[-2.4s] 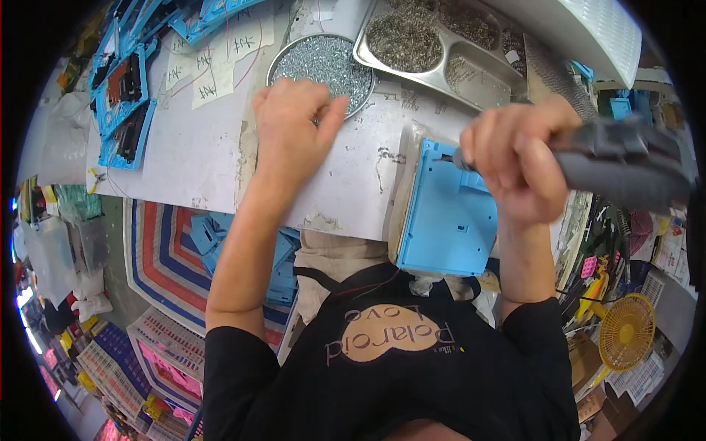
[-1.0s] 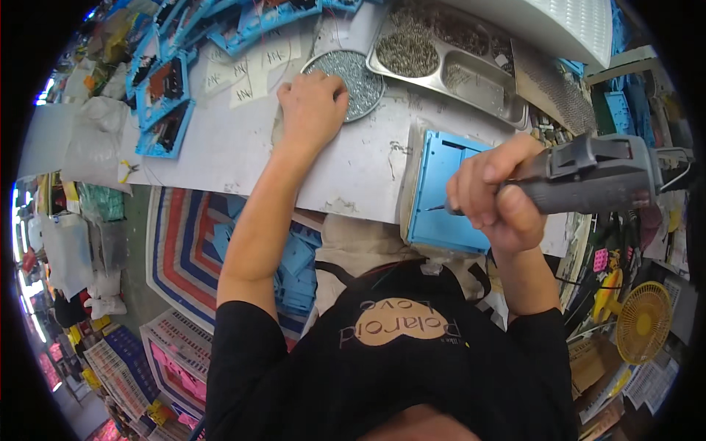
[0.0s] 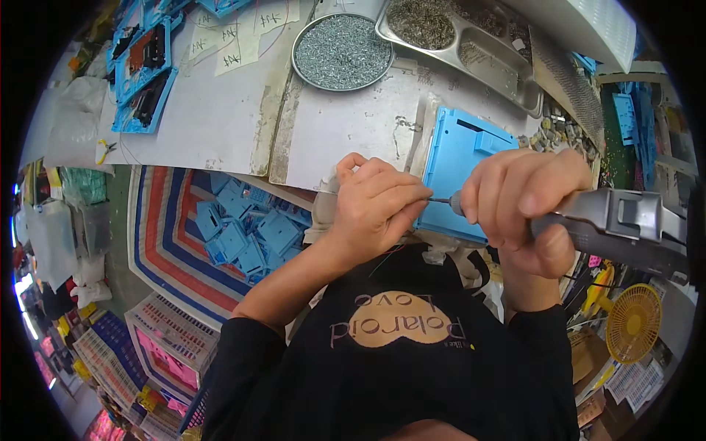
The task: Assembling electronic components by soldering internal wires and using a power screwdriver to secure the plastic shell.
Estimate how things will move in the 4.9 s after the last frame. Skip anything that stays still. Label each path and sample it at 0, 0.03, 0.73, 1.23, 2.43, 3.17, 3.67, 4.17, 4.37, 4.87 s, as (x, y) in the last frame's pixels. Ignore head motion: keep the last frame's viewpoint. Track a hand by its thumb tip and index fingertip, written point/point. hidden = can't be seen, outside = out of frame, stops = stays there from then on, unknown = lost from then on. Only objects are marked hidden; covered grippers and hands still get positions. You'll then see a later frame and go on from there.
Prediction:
gray power screwdriver: (590, 224) (587, 224) (520, 317) (589, 272) (642, 256) (607, 242) (636, 239) (641, 197) (643, 205) (647, 182)
closed blue plastic shell: (469, 171) (469, 171) (472, 170) (470, 175) (477, 180) (475, 176) (240, 108) hidden hidden hidden
left hand: (420, 205)/(422, 197) (420, 206)/(423, 197) (429, 220)/(448, 195) (410, 221)/(430, 213) (429, 209)/(458, 188) (473, 200)/(489, 187) (204, 149)/(184, 147) (293, 215)/(289, 199) (301, 187)/(297, 190) (298, 213)/(297, 200)
right hand: (551, 252)/(528, 196) (552, 249)/(526, 196) (425, 275)/(439, 267) (534, 299)/(526, 244) (619, 260)/(620, 206) (561, 220)/(562, 210) (660, 253)/(661, 229) (643, 185)/(632, 163) (633, 191)/(625, 171) (628, 172)/(619, 142)

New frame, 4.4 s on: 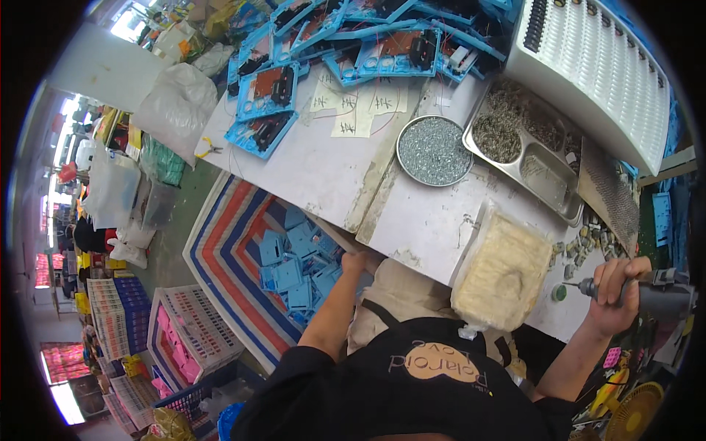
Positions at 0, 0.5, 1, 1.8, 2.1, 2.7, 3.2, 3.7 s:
gray power screwdriver: (640, 295) (647, 275) (655, 204) (619, 119) hidden hidden hidden hidden
open blue shell with circuit board and wires: hidden hidden hidden (508, 236) (507, 269) stops
left hand: (365, 250)/(361, 252) (359, 271)/(361, 260) outside (457, 258)/(457, 218) (455, 301)/(457, 242) (458, 305)/(469, 266) (487, 301)/(501, 286) (491, 290)/(501, 277)
right hand: (635, 285)/(630, 269) (634, 269)/(633, 243) (620, 243)/(648, 208) (559, 230)/(525, 206) (537, 267)/(554, 241) (540, 284)/(544, 268) (513, 280)/(522, 286) (524, 290)/(526, 285)

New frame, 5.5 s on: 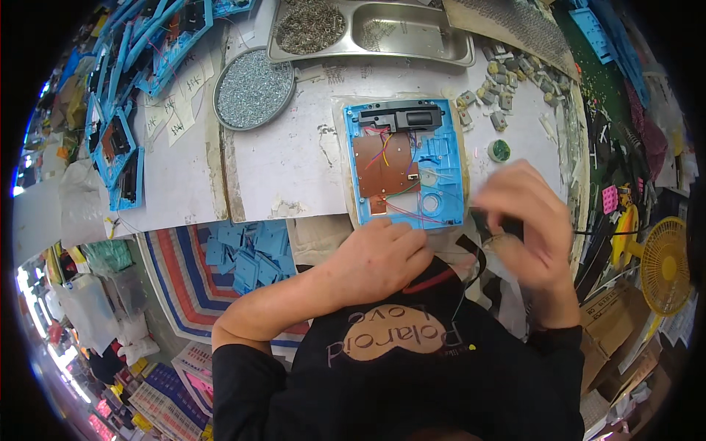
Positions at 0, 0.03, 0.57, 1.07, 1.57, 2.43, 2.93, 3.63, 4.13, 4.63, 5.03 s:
white plastic latch piece: hidden hidden hidden hidden hidden hidden (552, 125) (552, 125) (547, 121) (555, 158) (484, 196)
left hand: (416, 264)/(427, 250) (414, 266)/(426, 253) (430, 258)/(451, 238) (357, 253)/(347, 254) (363, 247)/(365, 226) (361, 237)/(370, 224) (365, 231)/(369, 217) (356, 237)/(363, 221) (375, 69)/(372, 62) (445, 47)/(445, 39) (431, 202)/(444, 198)
right hand: (469, 257)/(468, 221) (470, 232)/(472, 198) (459, 304)/(459, 288) (394, 234)/(386, 211) (382, 240)/(387, 223) unknown

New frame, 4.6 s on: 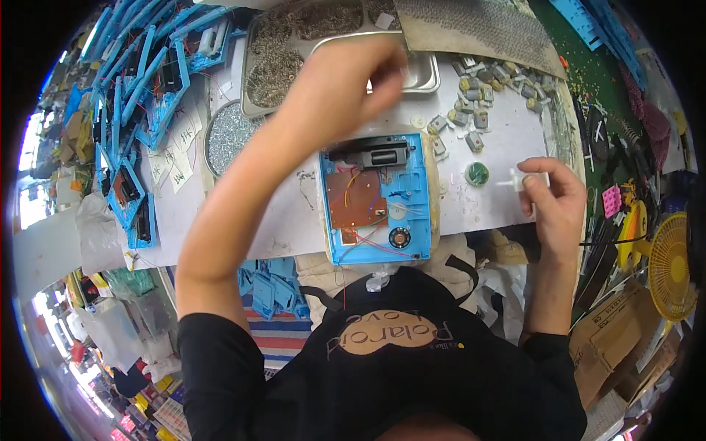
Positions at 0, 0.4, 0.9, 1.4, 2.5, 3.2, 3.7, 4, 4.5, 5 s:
white plastic latch piece: (527, 180) (427, 247) (474, 282) (479, 240) (399, 211) (408, 210) stops
small gray motor: hidden (529, 108) (529, 108) (529, 108) (529, 108) (520, 118) (494, 235) (551, 187) (523, 175) (489, 173)
left hand: (396, 78)/(396, 69) (393, 244)/(410, 237) (414, 240)/(425, 217) (412, 223)/(412, 216) (374, 210)/(368, 214) (370, 222)/(373, 213) (471, 254)/(462, 227) (491, 52)/(478, 46) (488, 37)/(485, 35) (422, 232)/(434, 222)
right hand: (521, 179)/(520, 171) (421, 256)/(423, 230) (480, 301)/(465, 268) (479, 259)/(474, 222) (417, 223)/(414, 211) (515, 127)/(517, 115) (483, 252)/(477, 227) (524, 207)/(516, 160) (505, 190)/(504, 159) (489, 176)/(478, 151)

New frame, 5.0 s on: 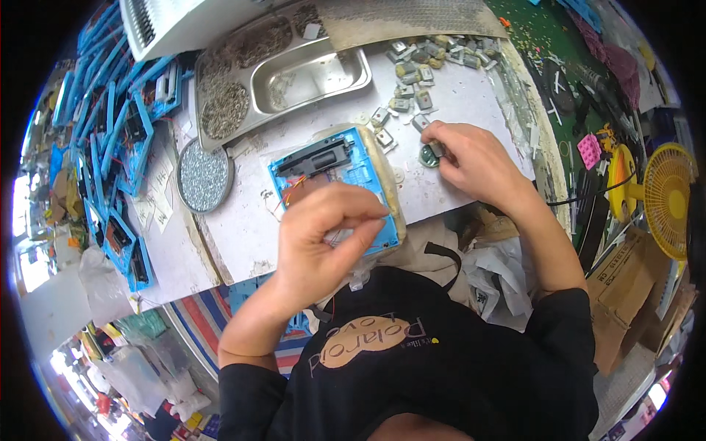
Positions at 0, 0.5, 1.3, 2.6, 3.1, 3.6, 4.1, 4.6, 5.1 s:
small gray motor: (435, 150) (369, 213) (372, 246) (363, 175) (365, 174) hidden hidden hidden (367, 175)
left hand: (373, 222)/(380, 210) (372, 237)/(355, 203) (359, 249)/(349, 242) (306, 202)/(303, 190) (321, 223)/(318, 214) (313, 224)/(308, 214) (320, 206)/(316, 193) (338, 188)/(342, 176) (321, 188)/(304, 169)
right hand: (446, 154)/(428, 132) (385, 233)/(367, 194) (385, 254)/(370, 228) (379, 179)/(371, 162) (381, 178)/(374, 163) (317, 184)/(310, 175) (360, 174)/(350, 167) (362, 191)/(350, 181) (370, 166)/(366, 160)

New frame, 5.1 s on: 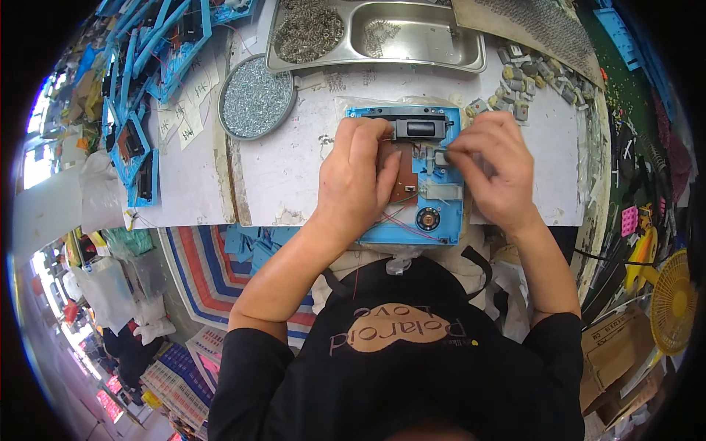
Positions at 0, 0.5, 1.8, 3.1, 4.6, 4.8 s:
left hand: (393, 154)/(387, 128) (387, 156)/(382, 129) (434, 165)/(437, 157) (434, 153)/(435, 143) (430, 161)/(433, 153) (434, 158)/(438, 149)
right hand: (456, 152)/(457, 146) (442, 168)/(433, 146) (454, 166)/(454, 153) (484, 164)/(492, 158) (485, 186)/(494, 171) (610, 244)/(613, 237)

